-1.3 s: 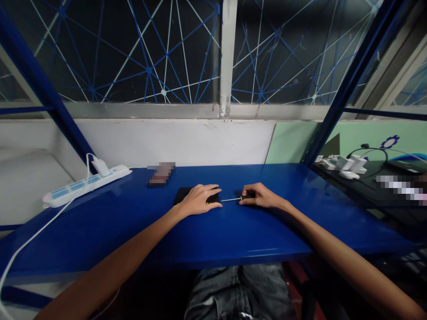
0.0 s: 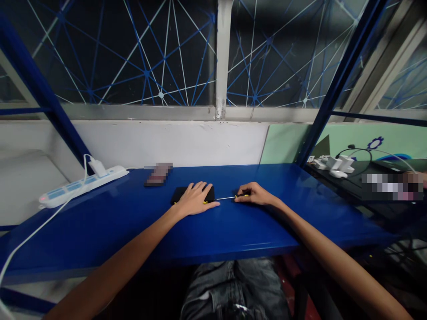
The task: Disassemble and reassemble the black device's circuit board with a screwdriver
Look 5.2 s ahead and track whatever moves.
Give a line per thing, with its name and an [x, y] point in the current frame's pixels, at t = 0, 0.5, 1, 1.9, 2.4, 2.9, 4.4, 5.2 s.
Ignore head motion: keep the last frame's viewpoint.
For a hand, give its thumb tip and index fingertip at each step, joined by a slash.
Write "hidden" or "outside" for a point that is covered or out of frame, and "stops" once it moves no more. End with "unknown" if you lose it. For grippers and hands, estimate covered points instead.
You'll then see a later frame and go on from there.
right hand: [236, 201]/[240, 200] [236, 203]/[240, 200] [236, 203]/[239, 199] [235, 200]/[241, 204] [235, 199]/[242, 205] [236, 192]/[244, 200] [234, 191]/[243, 196] [236, 196]/[241, 193]

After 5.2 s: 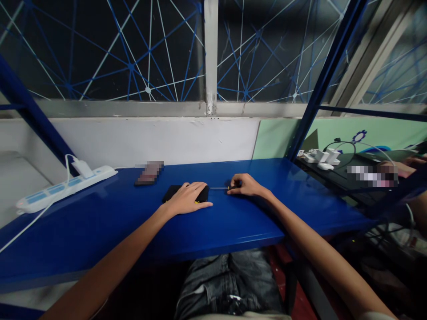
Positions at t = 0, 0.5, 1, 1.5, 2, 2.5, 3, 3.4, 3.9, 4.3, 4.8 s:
left hand: [211, 204]/[209, 185] [211, 204]/[209, 185] [211, 204]/[210, 185] [211, 205]/[209, 185] [211, 205]/[209, 185] [211, 204]/[210, 184] [211, 204]/[210, 184] [211, 205]/[210, 185] [211, 204]/[210, 184] [211, 205]/[210, 183] [216, 208]/[216, 193]

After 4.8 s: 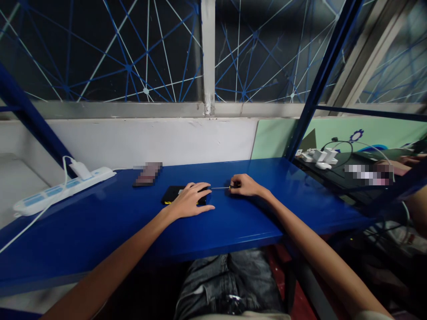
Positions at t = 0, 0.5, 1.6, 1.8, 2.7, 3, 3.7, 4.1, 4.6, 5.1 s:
small black-handled screwdriver: [228, 188] [231, 182] [226, 196] stops
left hand: [214, 208]/[214, 193] [215, 209]/[217, 189] [209, 205]/[209, 184] stops
right hand: [230, 191]/[233, 190] [234, 185]/[237, 186] [231, 198]/[234, 203] [229, 199]/[233, 203] [226, 202]/[232, 195] [224, 194]/[233, 202] [227, 194]/[231, 194] [227, 200]/[231, 194] [228, 199]/[234, 196] [227, 192]/[231, 196]

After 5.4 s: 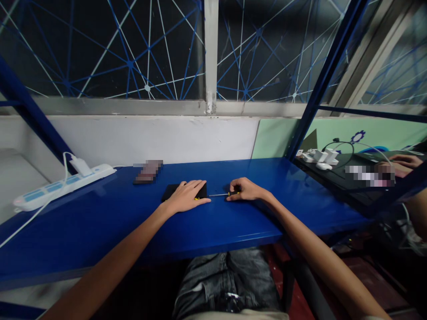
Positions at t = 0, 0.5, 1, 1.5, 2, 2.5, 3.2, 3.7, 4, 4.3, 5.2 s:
black rectangular device with yellow edge: [186, 193] [186, 192] [185, 193] [185, 193] [185, 194] [185, 193] [191, 192] [201, 189] [189, 195] stops
small black-handled screwdriver: [225, 194] [226, 193] [226, 192] [229, 189] [229, 189] [232, 184] [236, 180] [239, 181] [239, 181] [239, 181] [227, 188]
right hand: [228, 200]/[234, 195] [228, 192]/[229, 193] [229, 199]/[234, 192] [230, 195]/[235, 191] [230, 195]/[234, 192] [233, 190]/[237, 189] [237, 186]/[241, 186] [240, 185]/[242, 184] [241, 186]/[243, 184] [241, 186]/[242, 184] [226, 187]/[238, 194]

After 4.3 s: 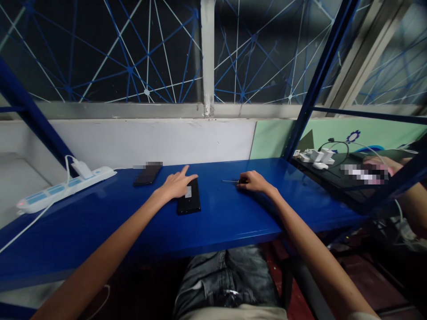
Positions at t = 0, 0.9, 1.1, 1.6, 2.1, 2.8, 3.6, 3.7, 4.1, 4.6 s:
small black-handled screwdriver: [238, 181] [225, 188] [225, 188] [225, 188] [224, 186] stops
left hand: [190, 185]/[198, 177] [202, 204]/[207, 184] [205, 204]/[208, 184] [206, 206]/[207, 185] [207, 205]/[207, 184] [208, 204]/[207, 184] [180, 170]/[176, 163] [191, 173]/[190, 169] [201, 182]/[200, 184] [208, 202]/[206, 185]
right hand: [239, 186]/[241, 184] [225, 187]/[236, 193] [223, 188]/[235, 194] [224, 188]/[235, 194] [224, 185]/[233, 191] [223, 187]/[231, 190] [223, 187]/[230, 190] [223, 185]/[230, 189] [224, 181]/[229, 189] [221, 181]/[231, 192]

